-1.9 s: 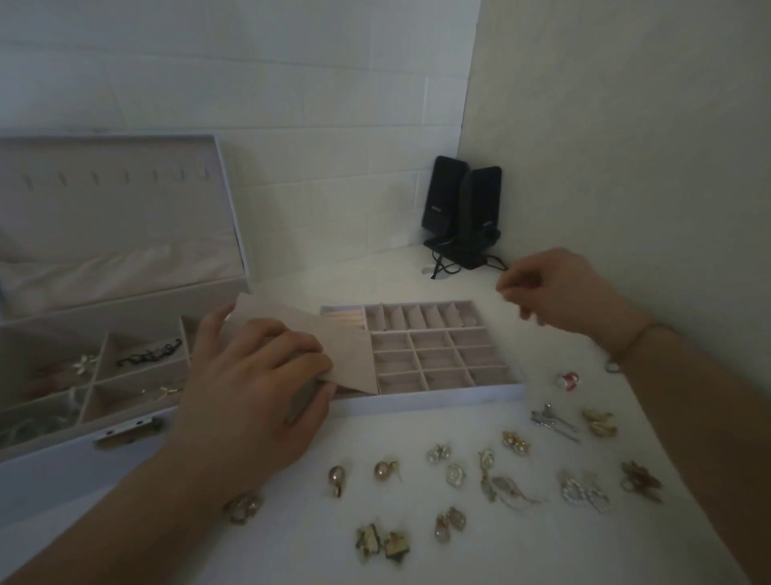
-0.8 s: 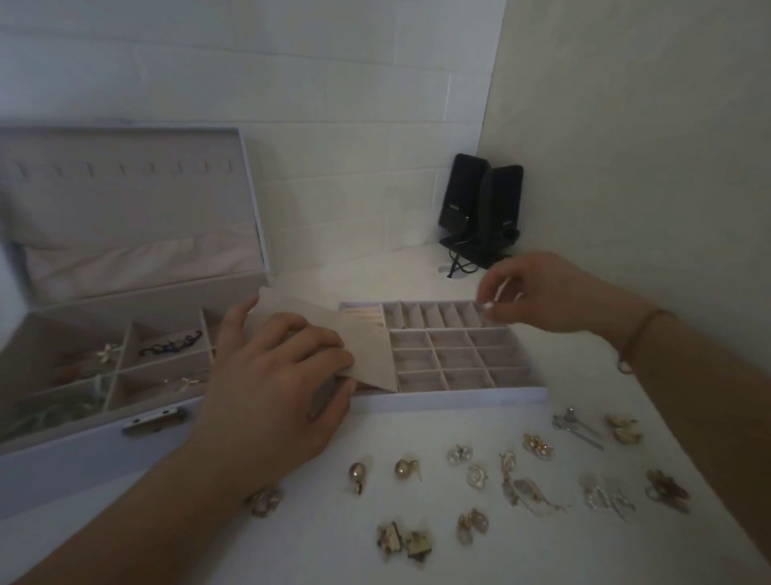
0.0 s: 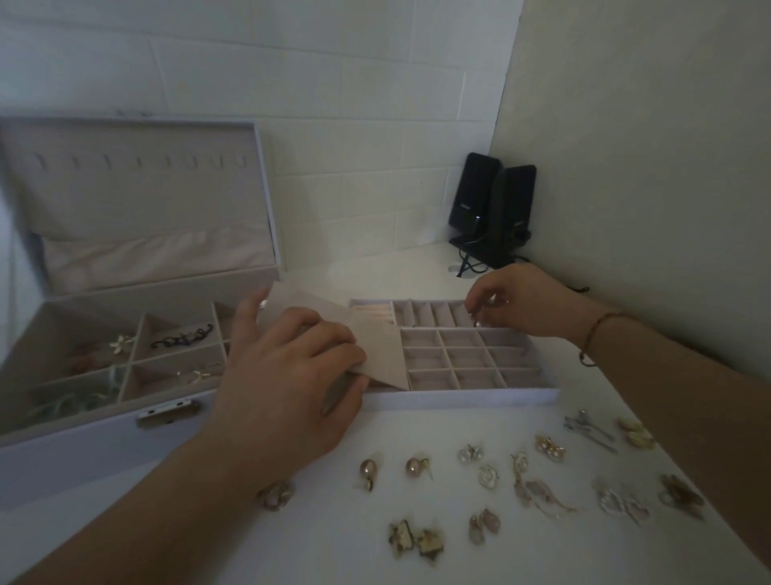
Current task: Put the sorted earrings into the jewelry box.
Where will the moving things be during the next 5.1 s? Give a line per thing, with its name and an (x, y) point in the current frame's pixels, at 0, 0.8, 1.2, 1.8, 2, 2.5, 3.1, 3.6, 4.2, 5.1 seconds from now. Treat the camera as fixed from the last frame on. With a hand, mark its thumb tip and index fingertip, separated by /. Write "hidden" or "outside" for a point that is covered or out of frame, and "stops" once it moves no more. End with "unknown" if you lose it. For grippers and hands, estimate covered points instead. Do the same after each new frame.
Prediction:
pale oval earrings: (488, 476) (488, 476) (488, 476) (494, 434) (471, 316) (457, 320) hidden hidden hidden hidden
small silver cluster earrings: (470, 454) (470, 454) (470, 454) (470, 454) (470, 454) (470, 454) (462, 462) (457, 310) (406, 315) hidden
right hand: (478, 319)/(470, 315) (510, 461)/(487, 447) (496, 472)/(472, 451) (493, 445)/(472, 429) (473, 324)/(462, 318) (460, 308)/(449, 313) (446, 485)/(443, 446) (450, 304)/(454, 303) (404, 311)/(400, 308) (527, 461)/(515, 425)

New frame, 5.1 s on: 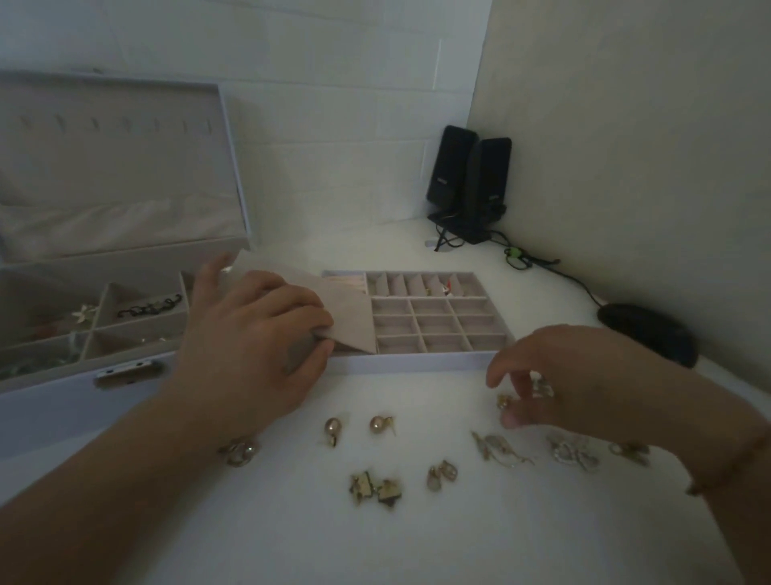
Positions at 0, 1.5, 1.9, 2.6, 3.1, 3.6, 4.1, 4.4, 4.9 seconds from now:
gold beaded earrings: (507, 404) (412, 293) (417, 292) (428, 290) stops
gold leaf earrings: (593, 392) (593, 392) (593, 392) (593, 392) (585, 379) (478, 299) (475, 309) stops
long silver earring: (551, 384) (551, 384) (551, 384) (551, 384) (551, 384) (551, 384) (551, 384) (551, 384) (532, 378)
right hand: (486, 415)/(477, 384) (410, 287)/(405, 298) (439, 278)/(431, 268) (593, 415)/(569, 376) (582, 388)/(583, 380) (475, 305)/(467, 297) (540, 364)/(563, 357) (544, 408)/(564, 398) (530, 390)/(561, 398)

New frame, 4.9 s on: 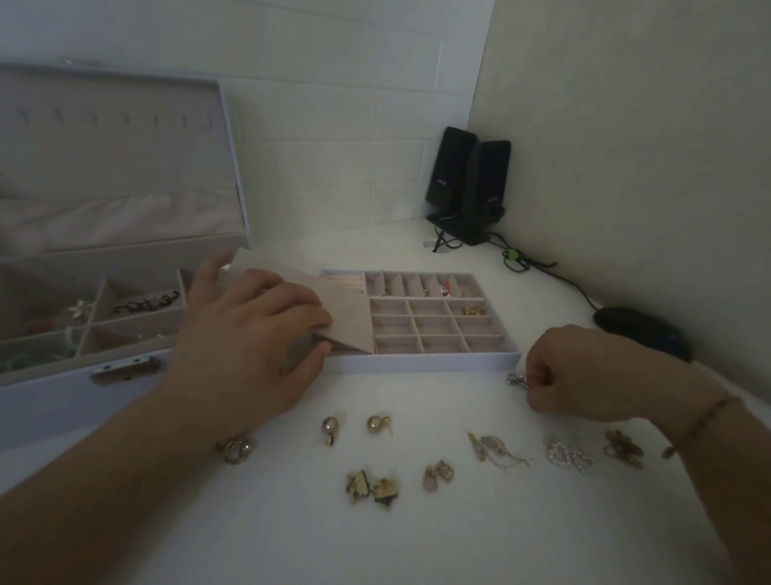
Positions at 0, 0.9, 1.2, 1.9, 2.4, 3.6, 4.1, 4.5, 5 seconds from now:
long silver earring: (528, 380) (424, 307) stops
long silver earring: (517, 381) (517, 381) (517, 381) (491, 368) (422, 305) (413, 306) stops
gold dangling earrings: (494, 449) (494, 449) (494, 449) (494, 449) (494, 449) (494, 449) (489, 444) (411, 307) (384, 306)
right hand: (526, 391)/(557, 400) (429, 295)/(426, 304) (500, 341)/(499, 341) (497, 366)/(496, 374) (442, 295)/(436, 303) (447, 313)/(445, 319) (505, 488)/(516, 480) (415, 306)/(416, 304) (386, 305)/(381, 303)

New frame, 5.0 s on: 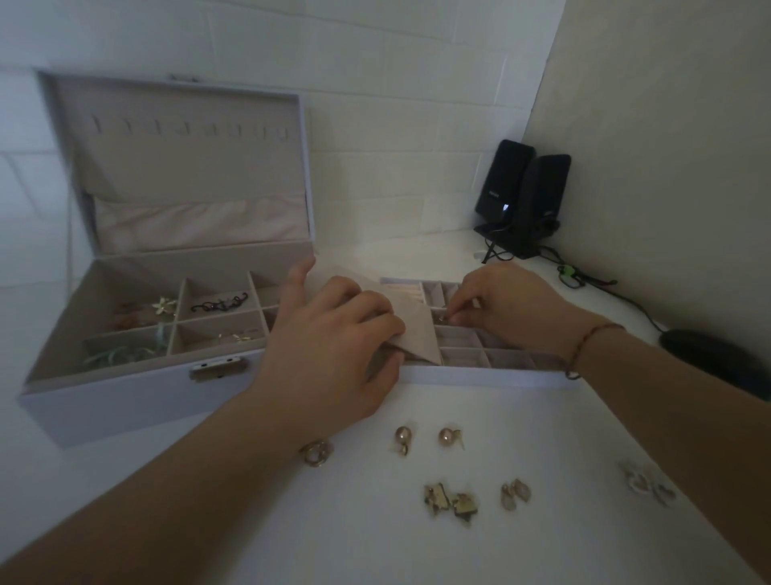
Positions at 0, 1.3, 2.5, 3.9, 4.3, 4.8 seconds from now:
rose gold ball earrings: (426, 438) (407, 441) (434, 299) stops
gold hoop earrings: (316, 452) (316, 452) (316, 452) (335, 488) (464, 333) (446, 341)
left hand: (396, 356)/(393, 339) (390, 347)/(393, 335) (373, 322)/(377, 319) (362, 316)/(373, 310) (393, 350)/(384, 330) (383, 349)/(381, 325)
right hand: (448, 316)/(442, 314) (402, 457)/(390, 443) (445, 288)/(425, 295) (321, 488)/(336, 478) (458, 337)/(468, 335) (499, 495)/(470, 448)

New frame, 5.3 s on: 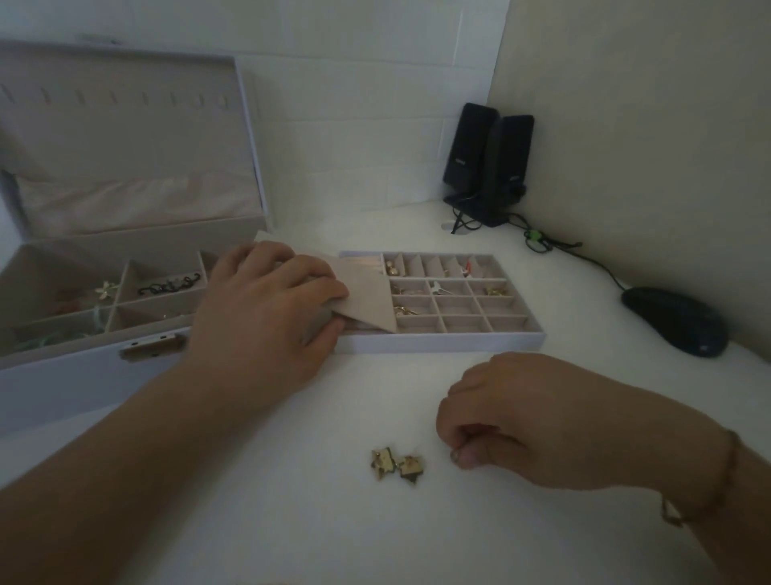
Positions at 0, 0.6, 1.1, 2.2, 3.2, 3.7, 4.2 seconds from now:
pink teardrop earrings: (458, 457) (455, 310) stops
pearl heart earrings: (593, 432) (593, 432) (589, 432) (509, 302) (496, 311) stops
dark gold bow earrings: (654, 427) (654, 427) (654, 427) (654, 427) (568, 323) (526, 338) (524, 337)
right hand: (446, 452)/(460, 440) (469, 289)/(474, 297) (573, 453)/(546, 415) (518, 291)/(512, 289) (566, 316)/(567, 317) (519, 307)/(512, 310) (525, 338)/(524, 336)

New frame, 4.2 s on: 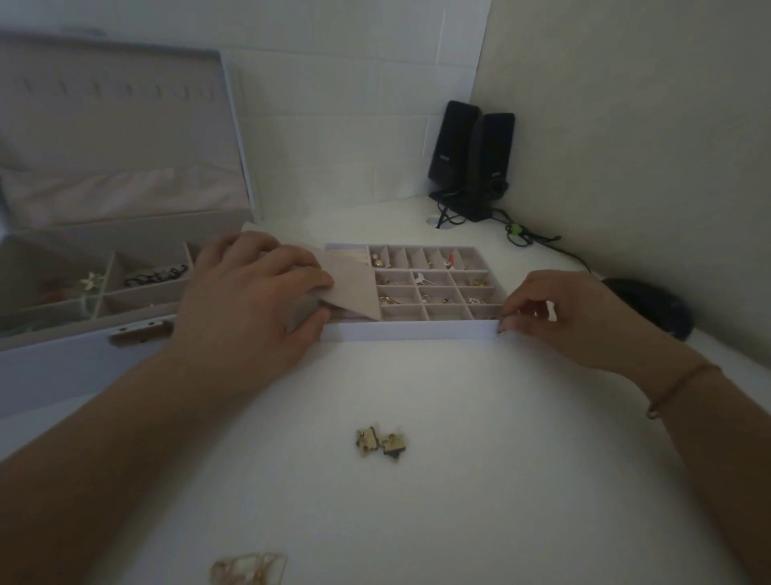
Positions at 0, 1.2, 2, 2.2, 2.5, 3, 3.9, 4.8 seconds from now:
beige tray cover: (322, 273) (323, 274) (322, 275) (321, 275) (321, 275) (320, 273) (319, 266) (443, 296)
dark gold bow earrings: (501, 323) hidden (483, 316) (483, 316) (483, 316) hidden hidden hidden
gold square earrings: (381, 443) (401, 356) (437, 317) (437, 317) (437, 317) hidden hidden hidden
gold wire rectangular earrings: (248, 569) (248, 569) (257, 554) (259, 550) (339, 476) (392, 300) (392, 317) hidden
left hand: (323, 308)/(319, 283) (323, 309)/(321, 283) (323, 308)/(323, 283) (321, 307)/(321, 283) (322, 308)/(320, 283) (320, 309)/(322, 282) (314, 297)/(293, 224) (399, 347)/(393, 297)
right hand: (503, 325)/(502, 324) (409, 348)/(394, 344) outside/(207, 567) (276, 562)/(254, 563) (349, 454)/(333, 465) (408, 300)/(395, 296) (436, 328)/(431, 314) (480, 335)/(475, 278)

